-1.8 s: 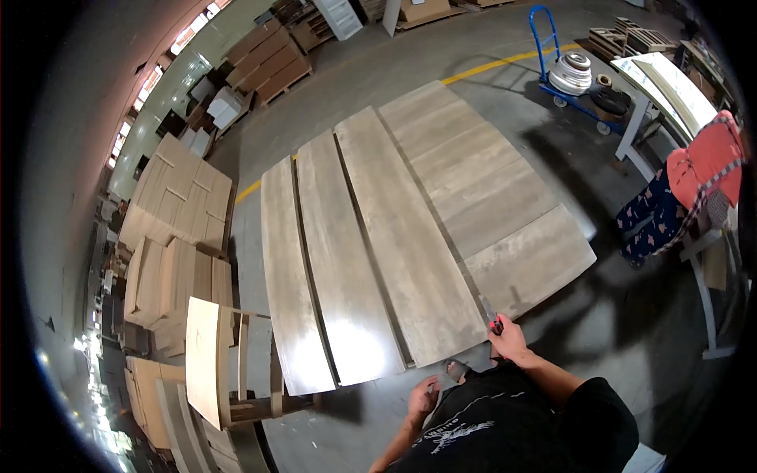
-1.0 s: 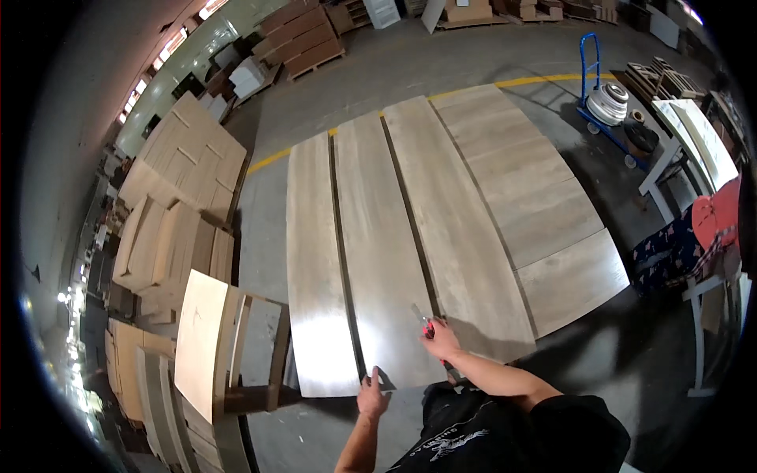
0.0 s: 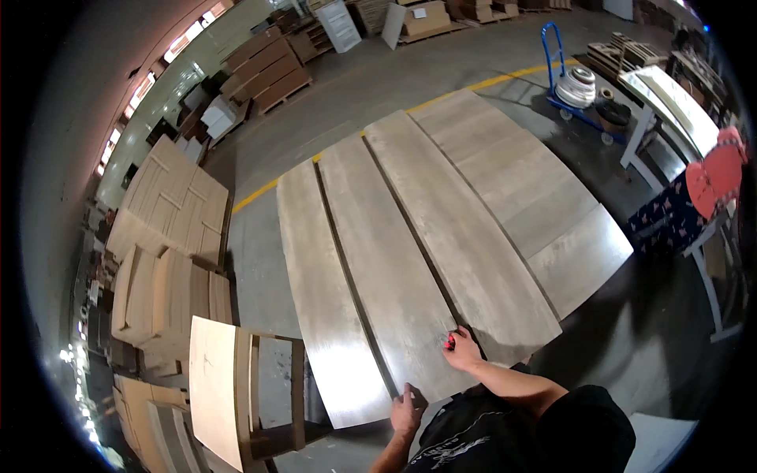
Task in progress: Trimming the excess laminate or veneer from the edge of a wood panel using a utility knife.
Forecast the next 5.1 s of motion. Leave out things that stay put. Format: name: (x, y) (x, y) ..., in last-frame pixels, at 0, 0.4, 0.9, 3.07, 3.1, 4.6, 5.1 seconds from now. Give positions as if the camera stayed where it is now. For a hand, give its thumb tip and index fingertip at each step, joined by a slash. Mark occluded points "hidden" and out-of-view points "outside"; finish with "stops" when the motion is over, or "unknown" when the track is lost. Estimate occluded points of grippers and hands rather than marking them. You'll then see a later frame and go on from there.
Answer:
red and black utility knife: (450, 342) (449, 344) (455, 339) (604, 462) (605, 460) hidden hidden
left hand: (425, 404)/(408, 385) (422, 406)/(407, 385) (423, 406)/(405, 385) (578, 421)/(579, 412) (582, 420)/(582, 411) unknown
right hand: (446, 345)/(451, 340) (444, 352)/(448, 339) (451, 341)/(456, 337) (611, 456)/(611, 450) (611, 455)/(611, 450) unknown

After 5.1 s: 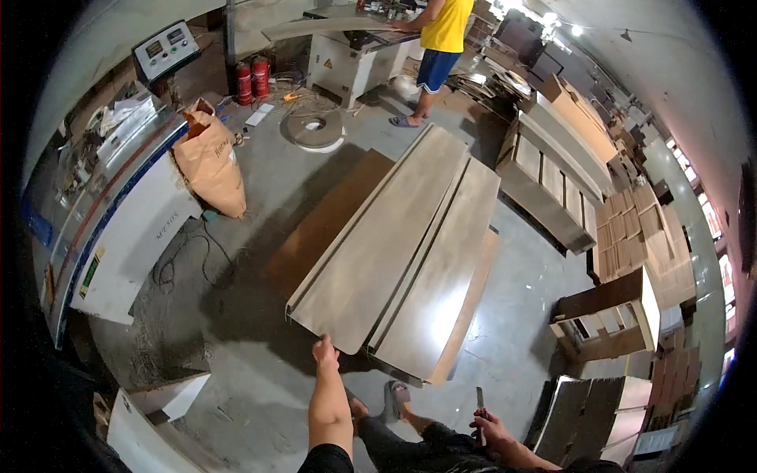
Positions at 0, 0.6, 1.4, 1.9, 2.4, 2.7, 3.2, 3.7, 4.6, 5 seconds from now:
red and black utility knife: (481, 415) (455, 331) (431, 398) outside outside outside outside outside outside outside
long wood-grain laminate panel: (381, 236) (419, 313) outside outside outside outside outside outside outside outside
left hand: (324, 332)/(327, 334) outside/(335, 464) outside outside outside outside outside outside outside outside
right hand: (475, 416)/(473, 414) (454, 315)/(450, 316) (418, 392)/(406, 391) outside outside outside outside outside outside outside

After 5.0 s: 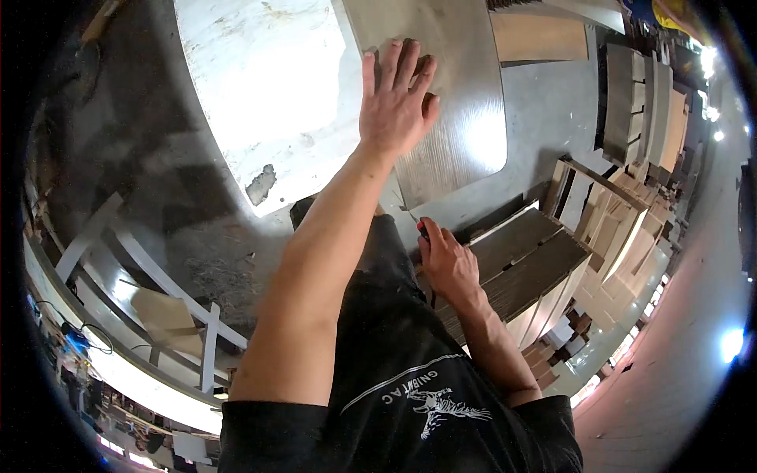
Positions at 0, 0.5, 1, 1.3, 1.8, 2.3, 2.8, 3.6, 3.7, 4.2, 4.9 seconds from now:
red and black utility knife: (422, 231) (422, 231) (422, 234) (417, 233) (421, 259) (414, 280) (370, 306) (385, 246) (395, 225) (392, 220) (473, 183)
left hand: (434, 94)/(430, 61) (434, 96)/(433, 63) (433, 95)/(431, 61) (434, 95)/(431, 61) (432, 99)/(429, 60) (425, 235)/(421, 225) (246, 208)/(241, 212) (430, 109)/(436, 76) (435, 110)/(441, 75) (437, 122)/(450, 86) (434, 120)/(450, 86)
right hand: (424, 239)/(428, 221) (422, 241)/(426, 224) (422, 245)/(428, 228) (415, 244)/(421, 229) (418, 260)/(411, 255) (419, 282)/(398, 279) (381, 308)/(363, 298) (386, 247)/(383, 243) (393, 228)/(392, 227) (387, 222)/(393, 225) (474, 184)/(468, 187)

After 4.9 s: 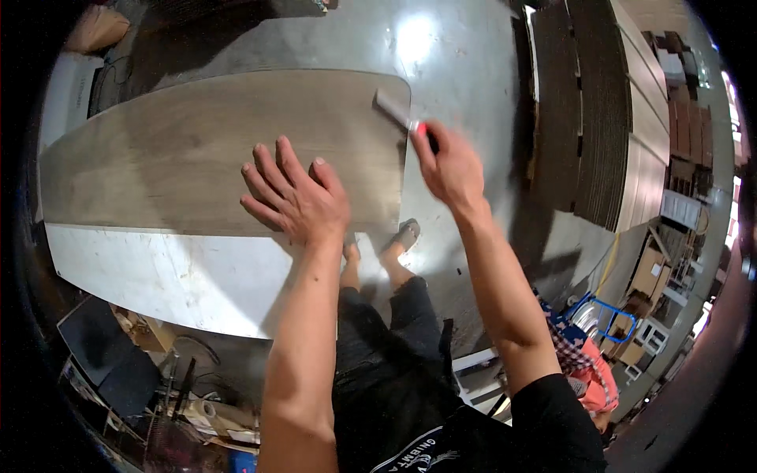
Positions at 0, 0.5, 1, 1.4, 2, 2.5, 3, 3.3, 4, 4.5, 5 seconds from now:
red and black utility knife: (418, 128) (434, 104) (430, 76) (265, 75) (212, 76) (124, 103) (90, 116) (72, 128) (46, 150) (63, 116) (53, 112)
right hand: (415, 132)/(424, 132) (437, 109)/(443, 103) (433, 82)/(430, 70) (270, 78)/(273, 67) (213, 77)/(221, 68) (119, 107)/(132, 96) (85, 123)/(94, 112) (67, 134)/(74, 122) (43, 154)/(50, 142) (59, 121)/(67, 116) (50, 115)/(57, 111)

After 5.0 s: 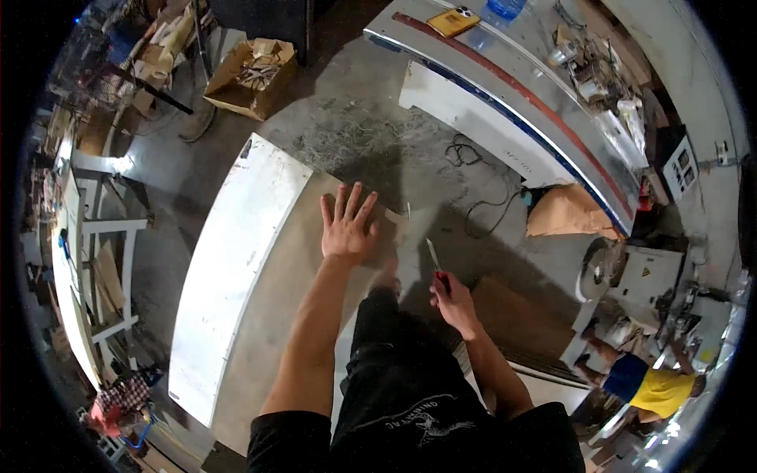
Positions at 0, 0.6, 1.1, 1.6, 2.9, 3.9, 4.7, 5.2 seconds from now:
red and black utility knife: (440, 276) (436, 243) (447, 234) (439, 274) (431, 241) (420, 242) (365, 353) hidden
left hand: (372, 222)/(372, 192) (372, 227)/(360, 195) (372, 231)/(359, 197) (362, 229)/(351, 195) (352, 214)/(347, 186) (357, 219)/(350, 188) (363, 211)/(357, 183) (296, 353)/(298, 333)
right hand: (435, 280)/(435, 276) (438, 252)/(444, 244) (446, 240)/(450, 235) (435, 281)/(438, 272) (412, 229)/(420, 237) (412, 248)/(411, 243) (333, 357)/(322, 351) (362, 319)/(360, 308)

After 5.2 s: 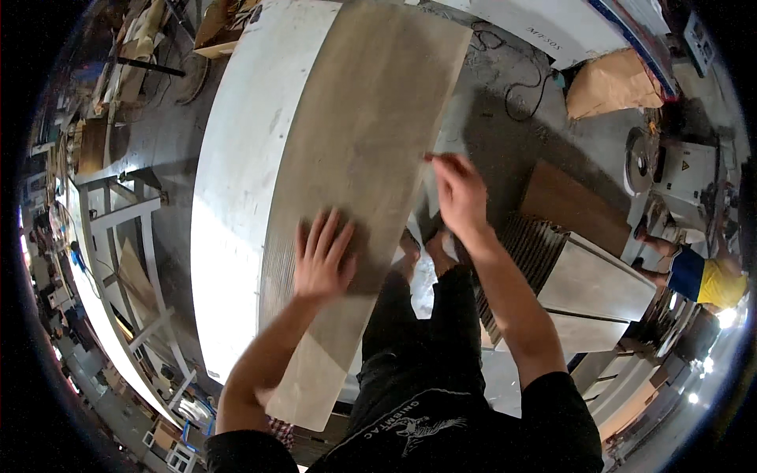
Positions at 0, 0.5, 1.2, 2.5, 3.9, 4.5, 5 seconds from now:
red and black utility knife: hidden hidden (369, 402) (352, 429) hidden (255, 391) (307, 432)
left hand: (351, 256)/(350, 220) (309, 364)/(307, 343) (307, 356)/(305, 343) (309, 392)/(309, 387) (312, 391)/(313, 382) (313, 388)/(315, 379) (280, 403)/(296, 403)
right hand: (437, 174)/(433, 157) (405, 251)/(392, 242) (342, 403)/(332, 403) (327, 425)/(321, 424) (309, 420)/(314, 422) (235, 388)/(233, 381) (323, 436)/(324, 432)

